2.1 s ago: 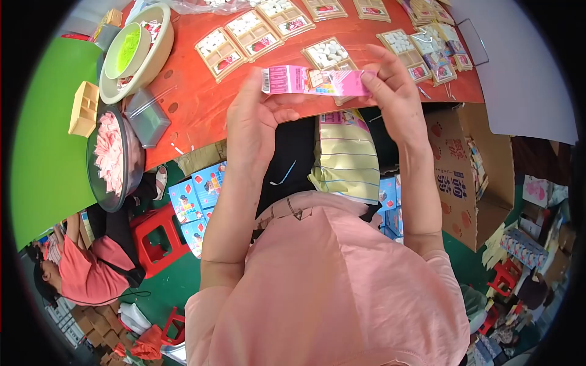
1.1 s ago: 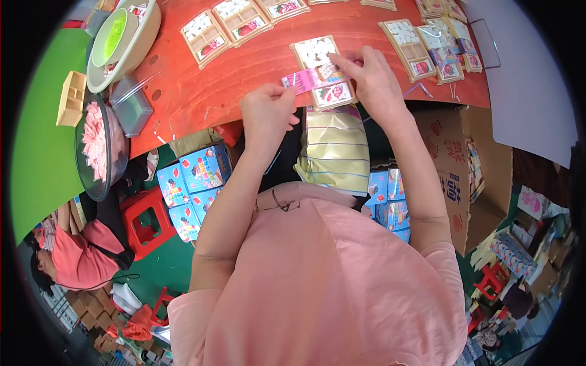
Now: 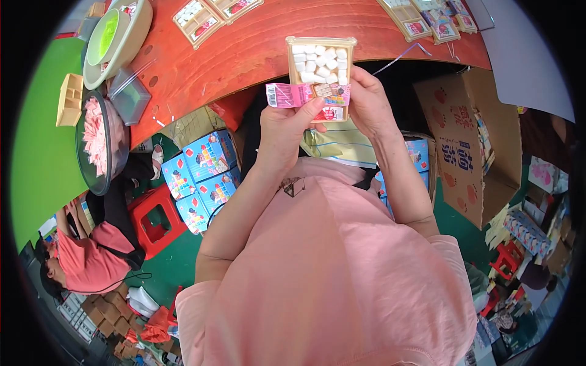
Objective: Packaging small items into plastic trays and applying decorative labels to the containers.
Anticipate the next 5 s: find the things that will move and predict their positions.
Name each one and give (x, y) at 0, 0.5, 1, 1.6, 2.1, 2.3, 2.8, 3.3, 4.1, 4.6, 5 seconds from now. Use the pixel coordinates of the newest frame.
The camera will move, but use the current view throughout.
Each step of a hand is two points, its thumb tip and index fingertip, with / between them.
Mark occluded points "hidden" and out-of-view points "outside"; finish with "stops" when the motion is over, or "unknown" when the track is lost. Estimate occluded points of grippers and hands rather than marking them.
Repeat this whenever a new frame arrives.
beige candy tray: (320, 78) (330, 103) (340, 116) outside outside (391, 2) stops
pink label strip: (313, 94) (270, 87) (371, 31) (447, 10) outside (392, 0) stops
pink label strip: hidden hidden hidden hidden hidden hidden hidden (320, 78) (316, 84) (328, 84) (448, 109)
beige candy tray: (406, 17) (406, 17) (406, 17) (406, 17) (406, 17) (396, 5) (357, 13) (362, 12) stops
yellow striped label backing sheet: (341, 145) (341, 145) (341, 145) (341, 145) (341, 145) (341, 145) (346, 117) (340, 127) (336, 130) (340, 130) (344, 122)
left hand: (319, 98)/(320, 89) (306, 98)/(271, 91) (338, 120)/(342, 102) (405, 43)/(399, 30) (360, 65)/(361, 58) (358, 72)/(360, 67) (312, 111)/(312, 107) (322, 85)/(319, 83) (318, 97)/(318, 91) (320, 99)/(319, 95) (317, 102)/(310, 98)
right hand: (338, 76)/(328, 65) (340, 105)/(337, 91) (358, 114)/(354, 97) (433, 15)/(446, 4) (431, 11)/(432, 3) (390, 19)/(397, 11) (359, 27)/(366, 15) (329, 82)/(329, 77) (320, 95)/(321, 89) (334, 85)/(333, 87) (470, 122)/(469, 114)

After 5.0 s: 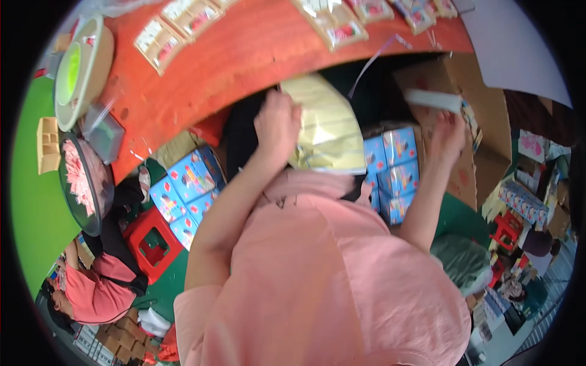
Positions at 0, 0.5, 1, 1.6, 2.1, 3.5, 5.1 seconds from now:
beige candy tray: (159, 44) (159, 44) (159, 44) (172, 54) (187, 90) (186, 93) (237, 158)
pink label strip: (433, 101) (252, 43) (143, 80) (116, 132) (110, 133) (192, 93) (242, 124)
left hand: (297, 110)/(289, 107) (211, 53)/(222, 47) (107, 114)/(109, 110) (96, 165)/(96, 159) (95, 154)/(94, 146) (179, 102)/(168, 108) (228, 139)/(200, 133)
right hand: (456, 112)/(455, 103) (283, 46)/(281, 30) outside (154, 71)/(150, 53) (184, 84)/(173, 68) (231, 69)/(199, 73) (253, 148)/(250, 127)

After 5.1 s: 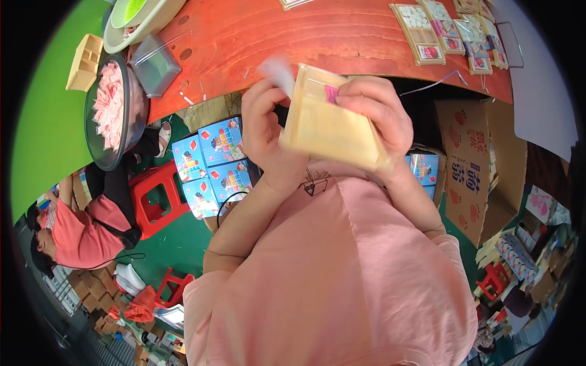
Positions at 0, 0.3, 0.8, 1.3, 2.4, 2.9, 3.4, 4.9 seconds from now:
beige candy tray: (333, 119) (348, 138) (398, 21) (447, 15) (451, 27) stops
pink label strip: (331, 94) (341, 111) (415, 43) (449, 19) (449, 28) stops
beige candy tray: outside outside outside outside (236, 25) (245, 28) stops
beige candy tray: outside outside outside outside (283, 0) (288, 5) stops
beige candy tray: outside outside outside outside (317, 1) outside stops
beige candy tray: (418, 34) (418, 34) (418, 34) (418, 34) (418, 34) (411, 38) (432, 39) (432, 39)
left hand: (309, 104)/(287, 89) (327, 124)/(331, 100) (392, 49)/(392, 37) (412, 36)/(404, 20) (308, 27)/(299, 0) (342, 132)/(341, 128) (345, 84)/(343, 86) (358, 87)/(355, 85)
right hand: (335, 119)/(341, 99) (353, 135)/(352, 114) (391, 64)/(423, 27) (436, 26)/(447, 16) outside (410, 46)/(414, 38) (383, 95)/(382, 91) (402, 92)/(399, 89)

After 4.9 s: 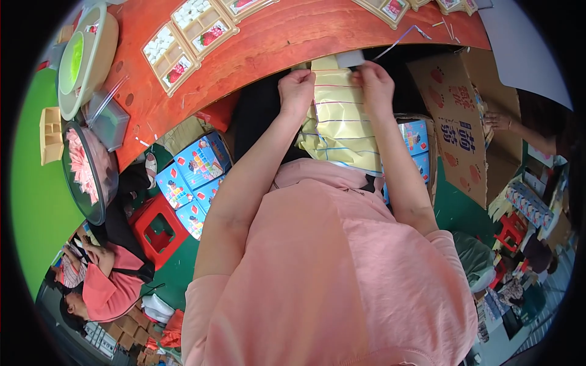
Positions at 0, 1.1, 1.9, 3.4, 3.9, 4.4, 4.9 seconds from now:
beige candy tray: (171, 59) (171, 59) (171, 59) (185, 113) (207, 102) (229, 72) (254, 168)
yellow label strip: (346, 59) (146, 121) (164, 75) (184, 124) (208, 120) (207, 112) (214, 136)
yellow striped label backing sheet: (341, 117) (256, 129) stops
left hand: (313, 73)/(310, 72) (112, 154)/(130, 142) (138, 96)/(156, 99) (183, 126)/(192, 121) (208, 127)/(208, 114) (213, 109)/(192, 113) (210, 155)/(188, 146)
right hand: (362, 65)/(358, 63) (196, 45)/(180, 35) (171, 43)/(170, 24) (214, 107)/(187, 103) (228, 87)/(222, 86) (234, 109)/(229, 83) (253, 146)/(230, 144)

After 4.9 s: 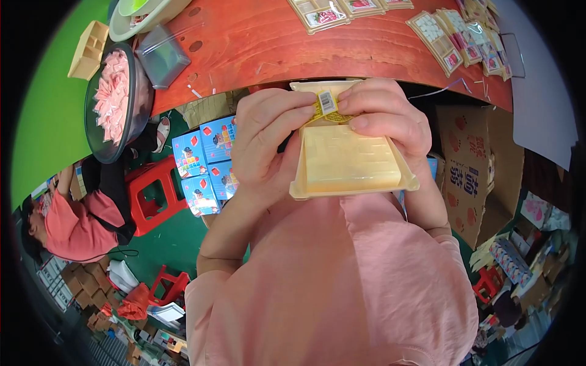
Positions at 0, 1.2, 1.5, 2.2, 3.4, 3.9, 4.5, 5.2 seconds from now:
beige candy tray: (348, 146) (454, 24) (460, 33) stops
yellow label strip: (327, 106) (458, 31) hidden hidden hidden hidden hidden (463, 34)
yellow label strip: hidden hidden hidden (385, 88) (385, 84) (383, 84) (414, 91) (420, 88)
yellow striped label backing sheet: (352, 117) (352, 117) (379, 126) (373, 146) (376, 147) (373, 146) (375, 137) (366, 134)
left hand: (306, 121)/(304, 103) (381, 96)/(381, 86) (347, 93)/(345, 93) (369, 108)/(368, 104) (370, 91)/(370, 90) (369, 93)/(368, 92) (368, 92)/(366, 92) (387, 88)/(393, 83)
right hand: (351, 128)/(350, 117) (460, 40)/(463, 25) (399, 100)/(394, 97) (379, 105)/(381, 94) (384, 93)/(384, 88) (383, 91)/(380, 91) (430, 100)/(426, 98) (384, 120)/(394, 107)

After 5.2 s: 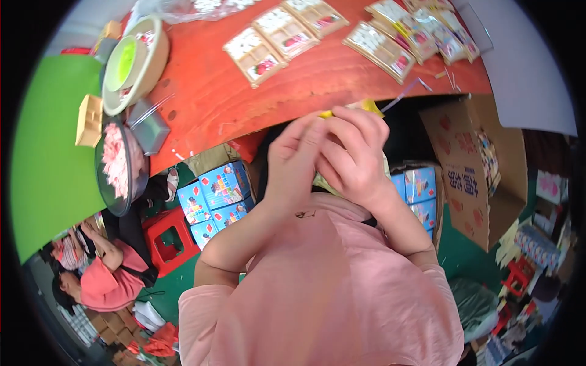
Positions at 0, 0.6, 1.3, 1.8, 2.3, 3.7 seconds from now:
beige candy tray: (254, 56) (237, 72) (235, 80) (235, 80) (234, 99) (303, 116)
yellow label strip: (353, 110) (184, 117) (231, 87) (240, 79) (236, 101) (265, 140)
left hand: (316, 123)/(328, 113) (159, 144)/(169, 139) (207, 102)/(211, 95) (221, 90)/(203, 88) (220, 114)/(201, 109) (284, 145)/(275, 131)
right hand: (324, 153)/(322, 140) (238, 87)/(239, 69) (250, 70)/(251, 47) (264, 57)/(260, 57) (259, 96)/(242, 88) (298, 145)/(291, 130)

